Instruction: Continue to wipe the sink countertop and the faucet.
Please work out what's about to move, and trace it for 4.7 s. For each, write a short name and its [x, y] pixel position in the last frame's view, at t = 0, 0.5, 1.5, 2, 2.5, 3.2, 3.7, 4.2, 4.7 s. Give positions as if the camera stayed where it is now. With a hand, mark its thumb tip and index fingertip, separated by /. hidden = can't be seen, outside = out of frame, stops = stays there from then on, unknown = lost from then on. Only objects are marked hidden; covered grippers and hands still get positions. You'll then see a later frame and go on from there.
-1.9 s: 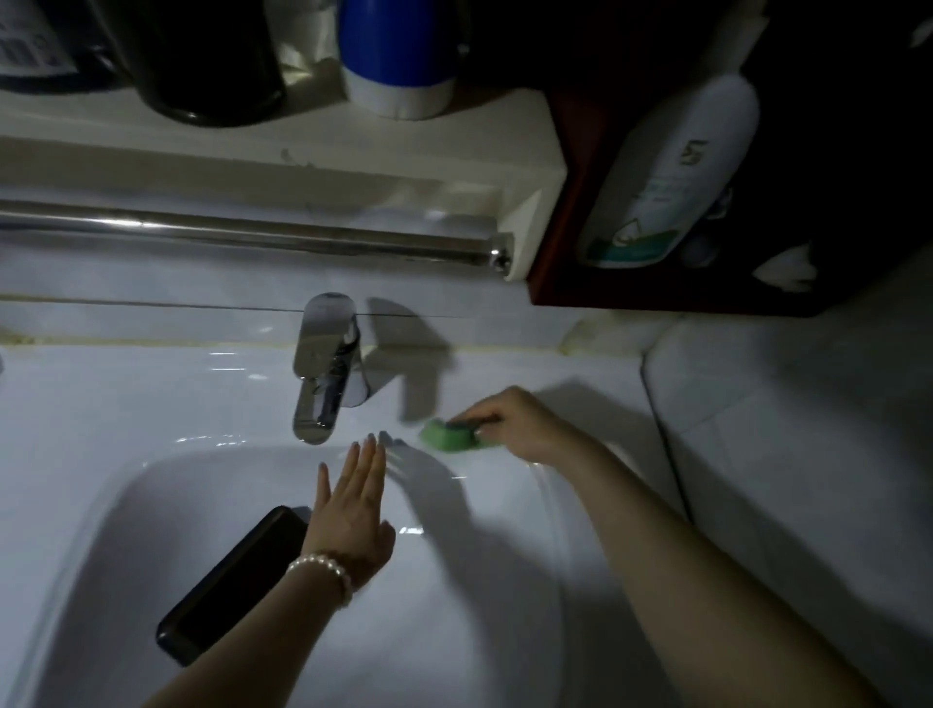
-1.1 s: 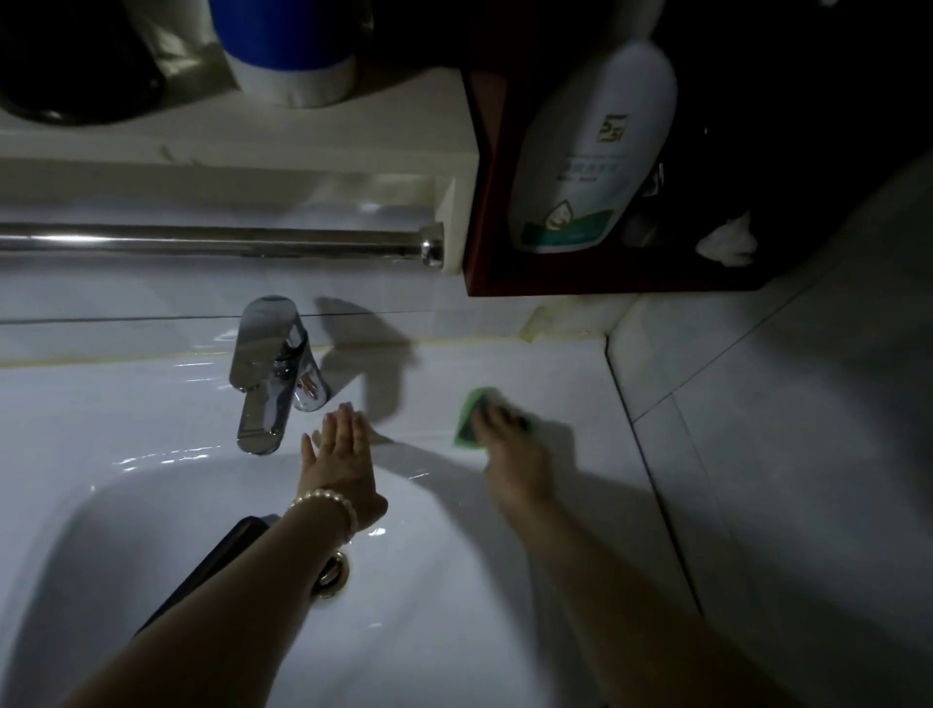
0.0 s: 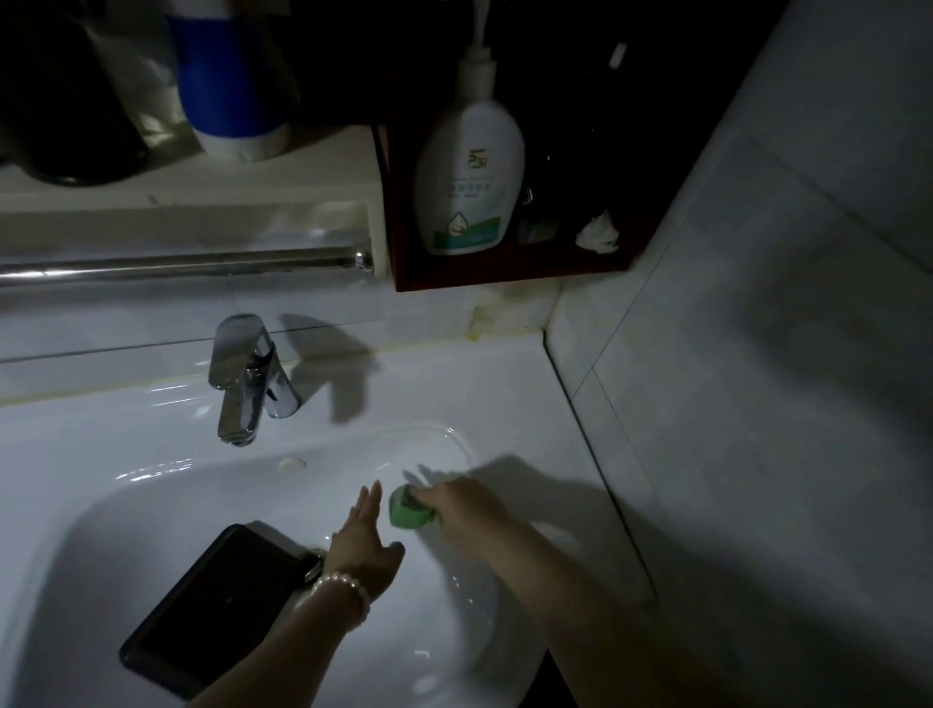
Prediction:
green sponge: [411, 507] [550, 459] [452, 586] [519, 591] [602, 561] [634, 617] [623, 625] [536, 690] [514, 625]
left hand: [399, 542]/[375, 475] [431, 576]/[428, 504] [398, 566]/[407, 519] [429, 599]/[446, 548] [435, 603]/[462, 563] [495, 626]/[522, 600] [456, 631]/[480, 595] [444, 666]/[478, 649] [356, 621]/[378, 610]
right hand: [427, 506]/[416, 489] [559, 479]/[557, 440] [474, 598]/[468, 576] [514, 596]/[519, 581] [617, 579]/[630, 531] [653, 669]/[664, 620] [637, 610]/[629, 619] outside/[543, 661] [524, 652]/[528, 644]

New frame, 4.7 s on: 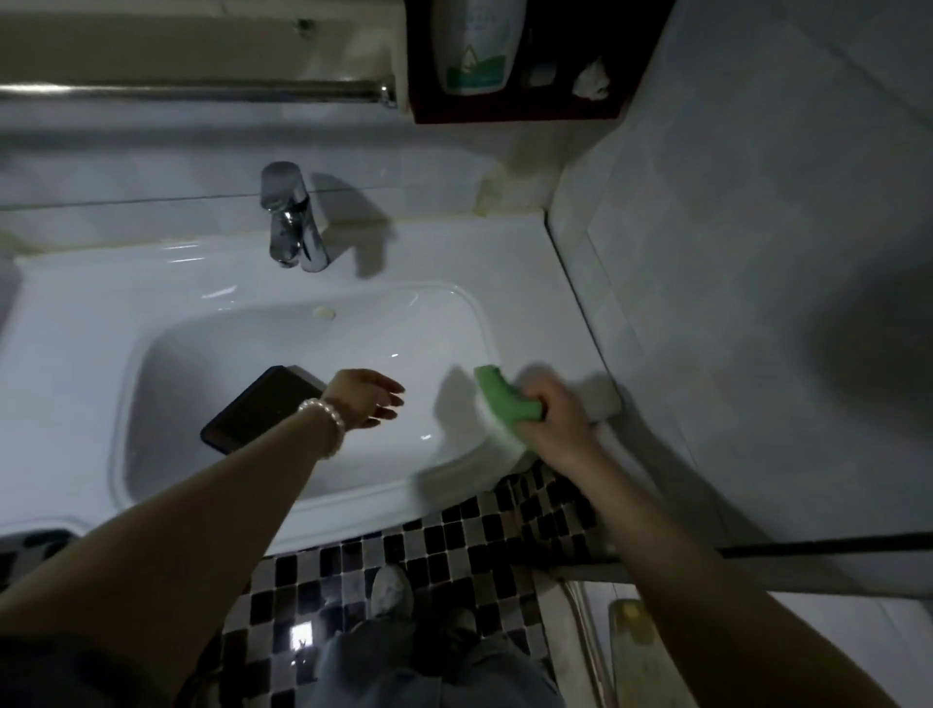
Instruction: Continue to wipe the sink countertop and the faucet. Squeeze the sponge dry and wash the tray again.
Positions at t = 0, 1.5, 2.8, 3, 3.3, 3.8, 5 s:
green sponge: [506, 399] [449, 281] [376, 375] [375, 361] [396, 339] [378, 351] hidden
left hand: [384, 401]/[400, 394] [359, 376]/[370, 368] [360, 385]/[368, 359] [344, 370]/[371, 348] [351, 337]/[341, 315] [367, 353]/[371, 324] [375, 342]/[362, 326]
right hand: [513, 419]/[516, 408] [488, 300]/[468, 288] [381, 362]/[381, 376] [392, 365]/[376, 360] [409, 355]/[404, 351] [392, 357]/[372, 362] [373, 311]/[381, 298]

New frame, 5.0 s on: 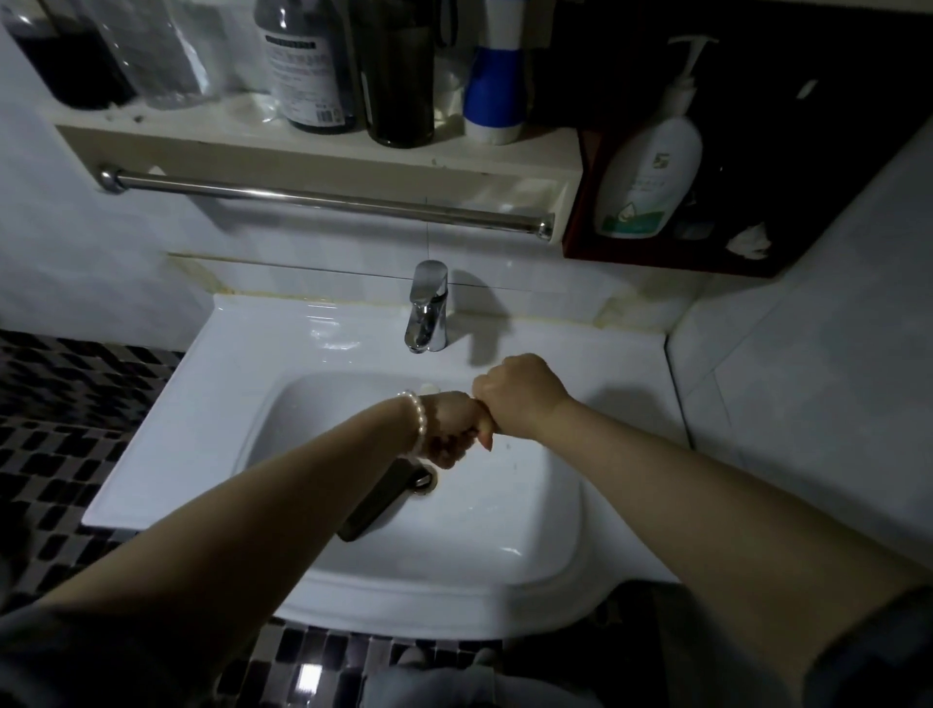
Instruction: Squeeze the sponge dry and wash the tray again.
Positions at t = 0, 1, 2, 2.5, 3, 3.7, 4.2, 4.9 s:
green sponge: hidden [469, 419] hidden hidden [469, 445] [518, 449] [526, 447] [641, 344]
dark rectangular plastic tray: [379, 499] [379, 499] [379, 499] [379, 499] [379, 499] [379, 499] [379, 499] [378, 466]
left hand: [480, 450]/[473, 435] [468, 453]/[455, 432] [449, 450]/[449, 424] [446, 463]/[447, 440] [472, 477]/[462, 446] [495, 464]/[496, 401] [506, 465]/[479, 435] [349, 499]/[340, 465]
right hand: [483, 416]/[495, 406] [479, 421]/[483, 421] [479, 435]/[479, 414] [476, 441]/[474, 425] [483, 456]/[478, 446] [528, 408]/[511, 436] [536, 448]/[527, 441] [657, 370]/[660, 362]

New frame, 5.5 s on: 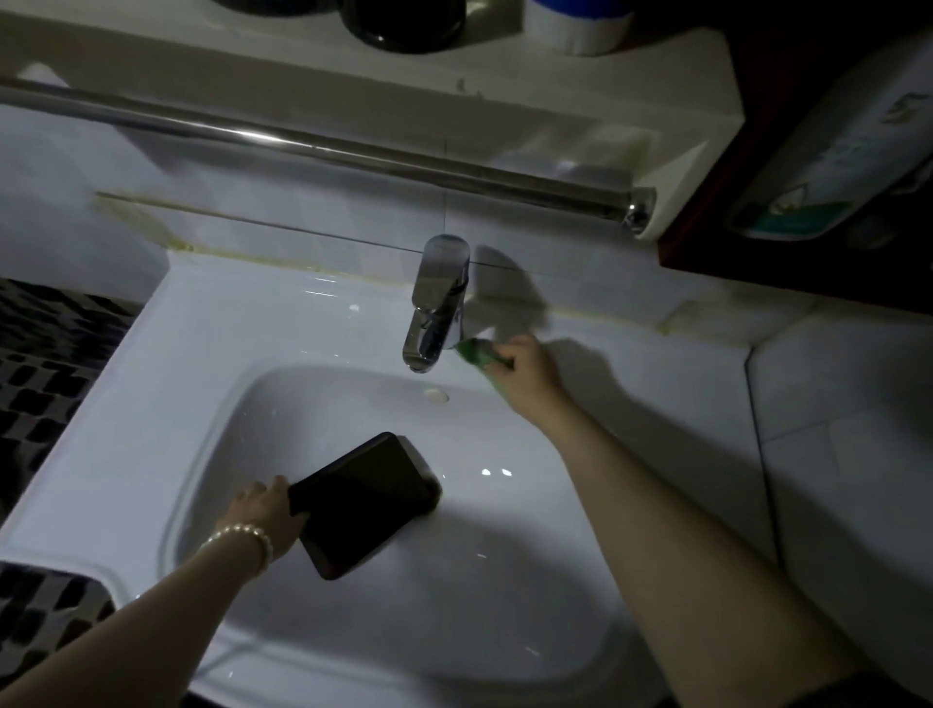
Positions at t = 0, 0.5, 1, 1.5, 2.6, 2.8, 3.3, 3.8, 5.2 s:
green sponge: [483, 355] [599, 428] [578, 482] [540, 515] [525, 522] [560, 516] [451, 503] [363, 559] [381, 461]
dark rectangular plastic tray: [360, 502] [372, 504] [327, 532] [339, 586] [402, 561] [441, 543] [398, 521] [393, 492] [363, 499]
left hand: [308, 511]/[281, 484] [331, 515]/[313, 511] [349, 484]/[334, 481] [310, 538]/[293, 546] outside/[431, 654] [366, 551]/[340, 461] [340, 475]/[370, 445] [312, 453]/[367, 444] [293, 450]/[357, 463]
right hand: [482, 363]/[483, 353] [607, 452]/[603, 436] [582, 481]/[585, 467] [543, 510]/[547, 496] [479, 547]/[520, 538] [507, 534]/[549, 530] [482, 543]/[474, 499] [359, 598]/[346, 543] [373, 511]/[410, 397]

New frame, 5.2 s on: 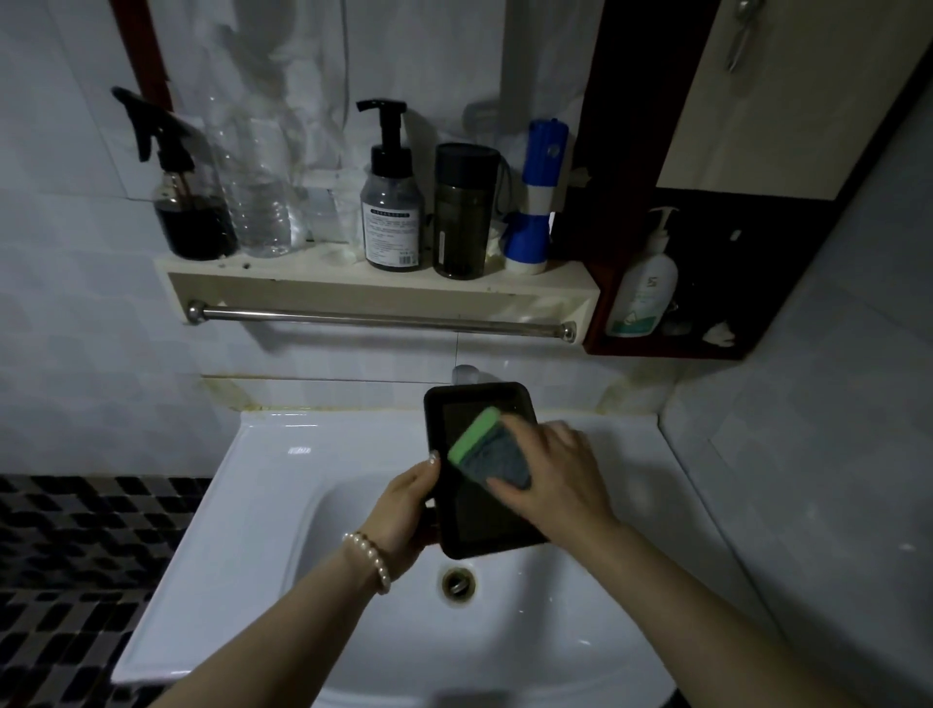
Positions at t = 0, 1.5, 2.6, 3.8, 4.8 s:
green sponge: [490, 451] [475, 461] [540, 395] [595, 431] [630, 431]
dark rectangular plastic tray: [485, 472] [469, 417] [574, 432] [561, 424] [582, 463]
left hand: [442, 456]/[470, 465] [463, 480]/[455, 432] [556, 482]/[546, 426] [567, 474]/[549, 423] [560, 498]/[545, 439]
right hand: [490, 480]/[499, 415] [465, 479]/[489, 428] [529, 410]/[543, 364] [586, 452]/[608, 406] [621, 449]/[639, 403]

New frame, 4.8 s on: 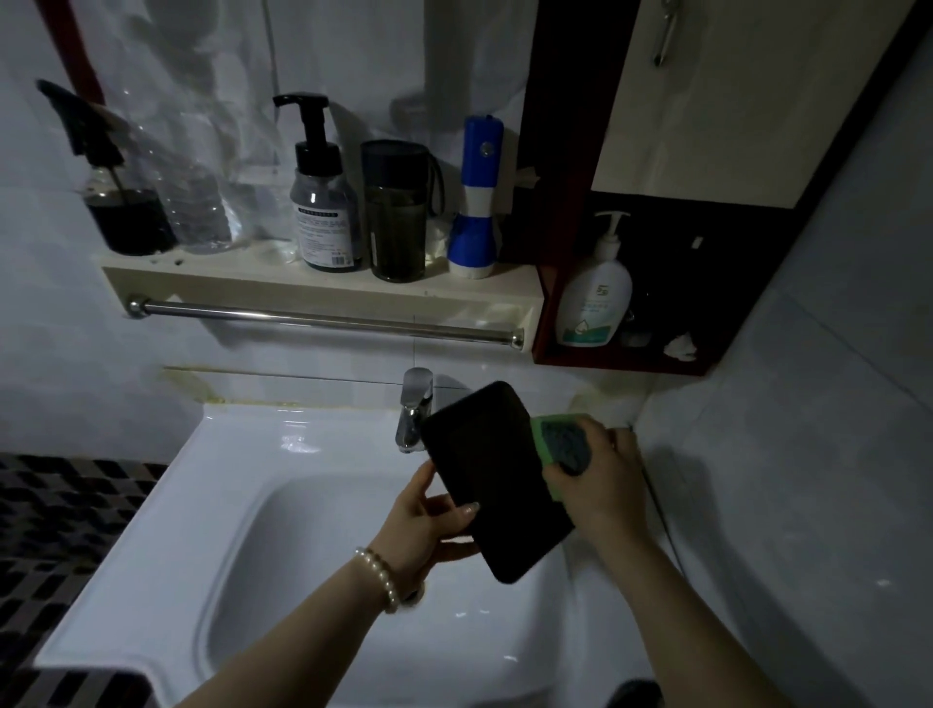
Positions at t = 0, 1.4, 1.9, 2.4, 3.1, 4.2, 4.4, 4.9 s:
green sponge: [561, 448] [495, 503] [529, 476] [507, 534] [526, 500] [569, 472] [573, 461] [577, 474]
dark rectangular plastic tray: [500, 480] [469, 433] [467, 431] [484, 458] [472, 452] [499, 518] [494, 518] [472, 489]
left hand: [472, 516]/[464, 453] [420, 450]/[453, 451] [420, 445]/[450, 437] [444, 470]/[461, 449] [440, 467]/[450, 442] [414, 501]/[417, 508] [413, 487]/[431, 496] [402, 488]/[414, 487]
right hand: [549, 466]/[575, 418] [509, 525]/[483, 483] [528, 526]/[529, 467] [514, 555]/[522, 527] [534, 488]/[521, 487] [530, 500]/[534, 462] [550, 497]/[534, 467] [579, 431]/[568, 449]

